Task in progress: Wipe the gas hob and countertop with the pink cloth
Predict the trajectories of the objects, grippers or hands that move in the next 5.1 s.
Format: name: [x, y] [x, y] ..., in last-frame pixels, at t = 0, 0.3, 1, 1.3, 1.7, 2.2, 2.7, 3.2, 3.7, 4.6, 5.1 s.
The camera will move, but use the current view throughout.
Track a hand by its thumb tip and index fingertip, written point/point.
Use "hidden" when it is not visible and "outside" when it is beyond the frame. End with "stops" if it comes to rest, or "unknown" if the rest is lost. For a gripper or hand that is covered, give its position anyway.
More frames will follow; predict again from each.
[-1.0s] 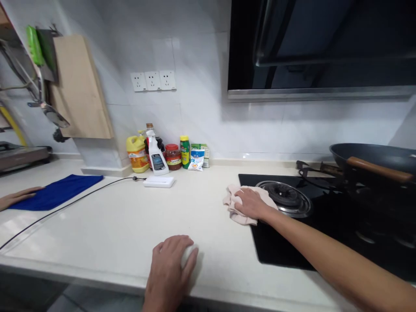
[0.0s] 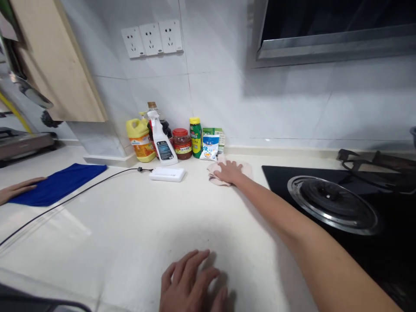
pink cloth: [229, 172] [204, 196] outside outside outside [235, 181] [248, 182] [267, 311] outside outside outside
left hand: [213, 285]/[215, 273] [202, 285]/[202, 263] outside/[205, 290] [185, 259]/[185, 250] [173, 264]/[181, 249] [193, 272]/[192, 246] [184, 259]/[184, 246] [190, 260]/[188, 246] [191, 251]/[186, 242] [186, 251]/[184, 247] [188, 256]/[185, 249]
right hand: [215, 171]/[219, 165] [182, 203]/[187, 188] outside outside outside [225, 182]/[222, 172] [235, 184]/[235, 173] outside/[229, 277] outside outside outside

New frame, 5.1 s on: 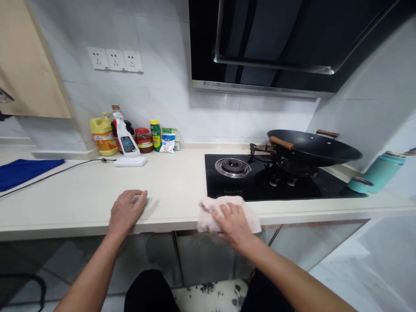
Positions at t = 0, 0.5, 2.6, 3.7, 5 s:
pink cloth: [228, 214] [151, 218] hidden [104, 189] [163, 176]
left hand: [144, 193]/[144, 196] [160, 223]/[149, 203] unknown
right hand: [219, 234]/[211, 212] [142, 243]/[132, 221] [253, 204]/[252, 198] [253, 206]/[251, 199] [239, 161]/[237, 165]

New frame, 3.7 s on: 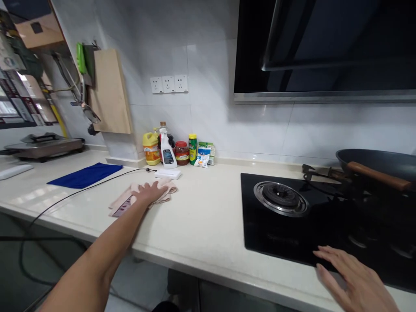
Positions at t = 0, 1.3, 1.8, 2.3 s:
pink cloth: [143, 197] [195, 192] [225, 174] hidden
left hand: [168, 186]/[157, 182] [214, 189]/[208, 182] [235, 173]/[232, 169] unknown
right hand: [319, 272]/[314, 255] [293, 192]/[289, 195] [296, 189]/[293, 189] [296, 190]/[293, 192]

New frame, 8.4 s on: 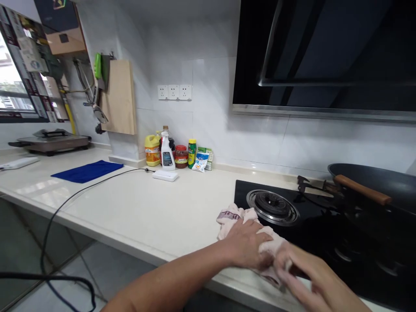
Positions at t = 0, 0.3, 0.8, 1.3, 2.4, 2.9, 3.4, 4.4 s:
pink cloth: [250, 238] [251, 238] [245, 237] [244, 238] [246, 242] [248, 230] [243, 213] [286, 237]
left hand: [276, 262]/[272, 242] [269, 264]/[270, 241] [269, 263]/[269, 248] [273, 265]/[269, 248] [241, 261]/[247, 222] [226, 200]/[229, 199] [222, 199]/[223, 197] [228, 213]/[229, 213]
right hand: [278, 268]/[273, 267] [260, 254]/[255, 234] [261, 250]/[254, 231] [261, 246]/[258, 227] [249, 258]/[247, 225] [235, 228]/[238, 216] [230, 212]/[238, 205] [269, 220]/[274, 216]

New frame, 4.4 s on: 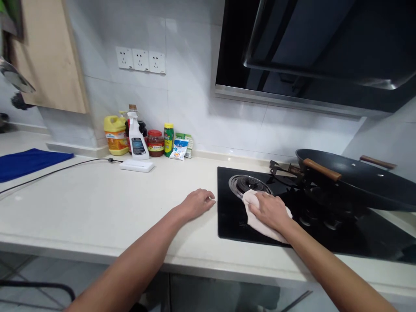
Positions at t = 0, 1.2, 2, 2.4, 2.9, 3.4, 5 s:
pink cloth: [265, 216] [245, 239] [263, 222] [247, 222] [228, 201] [219, 175] [243, 170]
left hand: [214, 201]/[214, 202] [209, 194]/[210, 195] [211, 195]/[211, 195] [212, 197]/[213, 198] [213, 196]/[214, 200] [212, 197]/[212, 200] [212, 200]/[211, 203]
right hand: [251, 203]/[255, 199] [232, 232]/[238, 222] [263, 201]/[262, 188] [246, 240]/[240, 223] [225, 205]/[221, 198] [221, 172]/[221, 168] [243, 174]/[246, 166]

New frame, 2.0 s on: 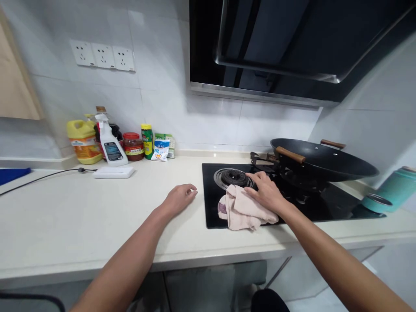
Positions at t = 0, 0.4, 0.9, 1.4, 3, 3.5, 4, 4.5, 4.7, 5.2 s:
pink cloth: [246, 209] [232, 211] [214, 195] [204, 172] [227, 165] [226, 173] [224, 184] [221, 204] [227, 211] [256, 177]
right hand: [244, 190]/[243, 179] [232, 227]/[226, 213] [211, 199]/[207, 193] [206, 169]/[205, 166] [227, 168]/[229, 160] unknown

